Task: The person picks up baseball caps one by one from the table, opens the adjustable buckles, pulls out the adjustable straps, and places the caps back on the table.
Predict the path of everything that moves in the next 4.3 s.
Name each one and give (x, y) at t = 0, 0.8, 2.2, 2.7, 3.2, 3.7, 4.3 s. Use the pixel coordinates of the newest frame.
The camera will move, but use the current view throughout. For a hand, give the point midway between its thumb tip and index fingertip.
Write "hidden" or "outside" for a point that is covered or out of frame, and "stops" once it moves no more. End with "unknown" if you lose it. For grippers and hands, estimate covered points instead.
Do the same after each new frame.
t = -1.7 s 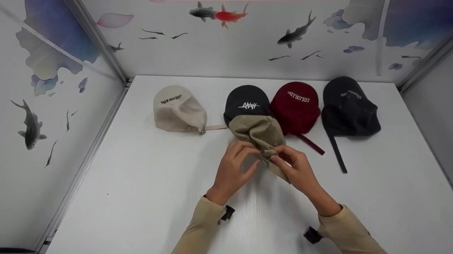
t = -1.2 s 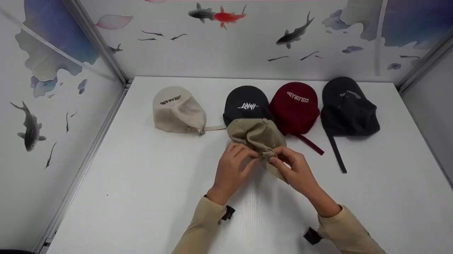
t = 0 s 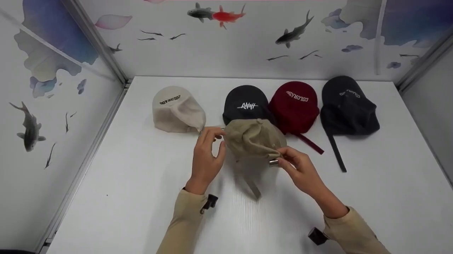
khaki baseball cap: (255, 140) (261, 149) (185, 162) (177, 151) (176, 142) (175, 137) (174, 137)
cream baseball cap: (177, 109) (177, 109) (177, 109) (177, 104) (177, 96) stops
left hand: (229, 138) (263, 134) (180, 146) (178, 146) (184, 135) (185, 130) (184, 135)
right hand: (277, 159) (276, 167) (289, 160) (291, 159) (297, 144) (297, 129) (298, 116)

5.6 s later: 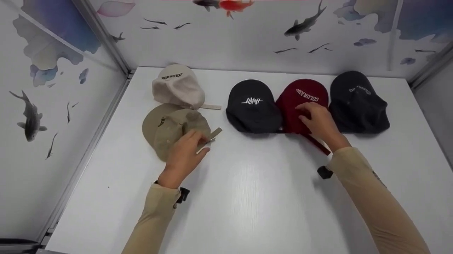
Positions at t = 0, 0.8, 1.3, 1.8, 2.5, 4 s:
burgundy baseball cap: (302, 106) (303, 109) (303, 112) (303, 116) (305, 127) (291, 145)
left hand: (211, 146) (224, 147) (227, 149) (232, 150) (238, 153) (257, 153)
right hand: (301, 114) (309, 112) (311, 112) (314, 110) (320, 109) (302, 123)

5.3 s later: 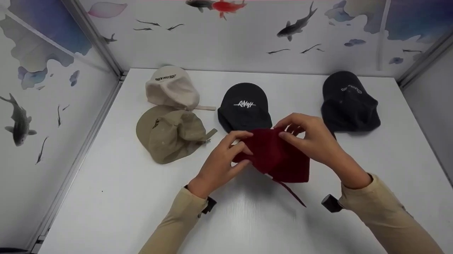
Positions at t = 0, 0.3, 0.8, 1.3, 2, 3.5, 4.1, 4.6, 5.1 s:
burgundy baseball cap: (276, 154) (276, 154) (276, 153) (273, 152) (268, 150) (263, 139) (260, 140) (259, 142) (259, 148)
left hand: (253, 159) (254, 158) (254, 154) (250, 150) (246, 148) (244, 144) (242, 141) (247, 149) (261, 155)
right hand: (280, 132) (281, 132) (284, 135) (287, 143) (278, 160) (272, 143) (273, 145) (272, 149) (271, 151)

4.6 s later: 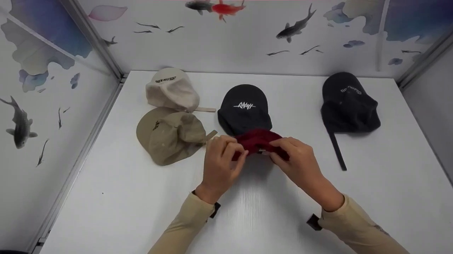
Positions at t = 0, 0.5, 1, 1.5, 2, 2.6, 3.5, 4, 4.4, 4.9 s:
burgundy baseball cap: (259, 143) (259, 149) (261, 149) (262, 150) stops
left hand: (247, 150) (260, 157) (262, 153) (261, 152) (260, 154) (260, 156) (261, 157) (259, 151) stops

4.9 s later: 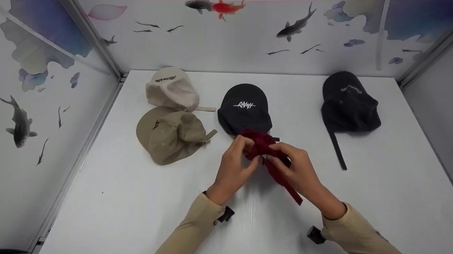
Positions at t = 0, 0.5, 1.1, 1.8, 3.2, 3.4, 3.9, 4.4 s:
burgundy baseball cap: (265, 150) (262, 150) (264, 151) (265, 154) (268, 150) (268, 152) (270, 152) (273, 156)
left hand: (260, 152) (248, 148) (257, 152) (263, 159) (247, 154) (259, 160) (255, 160) (266, 152)
right hand: (271, 155) (269, 159) (271, 158) (272, 159) (283, 159) (281, 159) (286, 158) (284, 168)

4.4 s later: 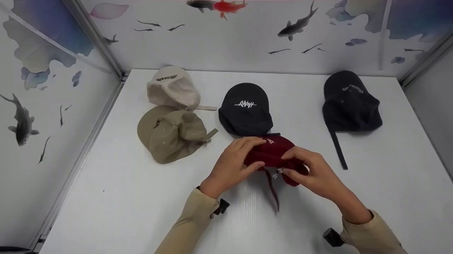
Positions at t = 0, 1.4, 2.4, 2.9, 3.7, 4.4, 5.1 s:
burgundy baseball cap: (274, 155) (284, 163) (313, 103) (310, 119) (306, 114) (300, 116) (301, 101)
left hand: (267, 151) (266, 154) (250, 142) (248, 141) (285, 125) (276, 135) (247, 129)
right hand: (284, 167) (287, 150) (324, 84) (316, 102) (318, 94) (311, 102) (311, 109)

